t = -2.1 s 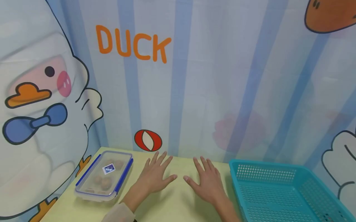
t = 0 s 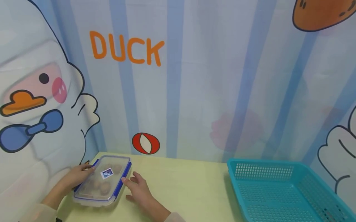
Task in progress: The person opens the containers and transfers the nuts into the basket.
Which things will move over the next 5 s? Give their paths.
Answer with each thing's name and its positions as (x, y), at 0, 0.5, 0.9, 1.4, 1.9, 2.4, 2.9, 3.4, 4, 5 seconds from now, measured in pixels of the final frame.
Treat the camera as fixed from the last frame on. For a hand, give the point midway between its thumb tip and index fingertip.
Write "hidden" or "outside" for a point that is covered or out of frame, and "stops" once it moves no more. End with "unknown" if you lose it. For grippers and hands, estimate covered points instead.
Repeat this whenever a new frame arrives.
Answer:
clear plastic container with blue latches: (103, 183) (103, 183) (103, 184) (128, 175) (161, 177) (179, 187) (181, 192) stops
clear lid with blue seal and diamond sticker: (103, 178) (103, 177) (103, 178) (129, 169) (162, 172) (178, 183) (182, 187) stops
right hand: (131, 170) (125, 175) (126, 174) (150, 164) (180, 167) (195, 176) (198, 180) (197, 173) (195, 168) (194, 168)

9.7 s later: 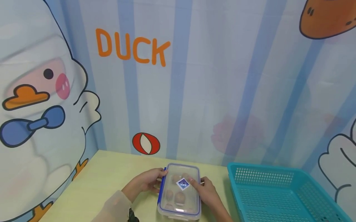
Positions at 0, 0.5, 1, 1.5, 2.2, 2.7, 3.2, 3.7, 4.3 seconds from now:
clear lid with blue seal and diamond sticker: (181, 189) (181, 189) (180, 190) (181, 189) (181, 188) (184, 184) (185, 182) (183, 175) (173, 154)
left hand: (169, 168) (168, 170) (163, 167) (167, 173) (167, 177) (171, 173) (171, 169) (169, 162) (157, 143)
right hand: (193, 174) (192, 174) (193, 173) (196, 170) (197, 180) (199, 177) (201, 174) (200, 169) (190, 157)

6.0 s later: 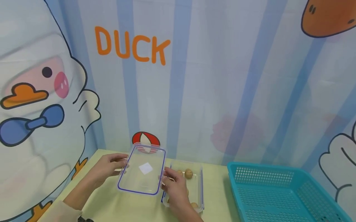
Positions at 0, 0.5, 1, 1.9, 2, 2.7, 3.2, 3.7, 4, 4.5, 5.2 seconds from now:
clear lid with blue seal and diamond sticker: (143, 169) (129, 171) (126, 180) (127, 184) stops
left hand: (131, 156) (119, 159) (117, 166) (118, 171) (117, 171) (116, 170) (141, 163) (166, 162) (170, 164) stops
right hand: (164, 167) (149, 169) (146, 178) (147, 182) (147, 183) (140, 184) (153, 185) (175, 178) (174, 179) (173, 182) (173, 185)

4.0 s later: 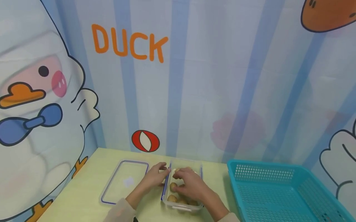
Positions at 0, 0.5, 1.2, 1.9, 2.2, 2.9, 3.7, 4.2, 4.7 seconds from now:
walnut: (173, 187) (173, 187) (173, 190) (174, 189) (174, 185) (188, 183) (240, 172) (243, 177) (241, 181)
right hand: (173, 177) (172, 181) (173, 183) (173, 183) (173, 180) (185, 177) (233, 167) (236, 173) (234, 176)

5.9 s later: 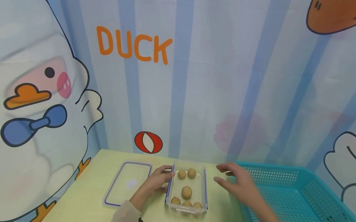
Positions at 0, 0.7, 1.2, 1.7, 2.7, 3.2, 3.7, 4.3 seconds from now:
walnut: (182, 175) (182, 175) hidden hidden (179, 176) (179, 175) (182, 169) (188, 167)
right hand: (211, 167) (180, 158) (177, 160) (177, 165) (178, 171) (177, 169) (179, 163) (185, 163)

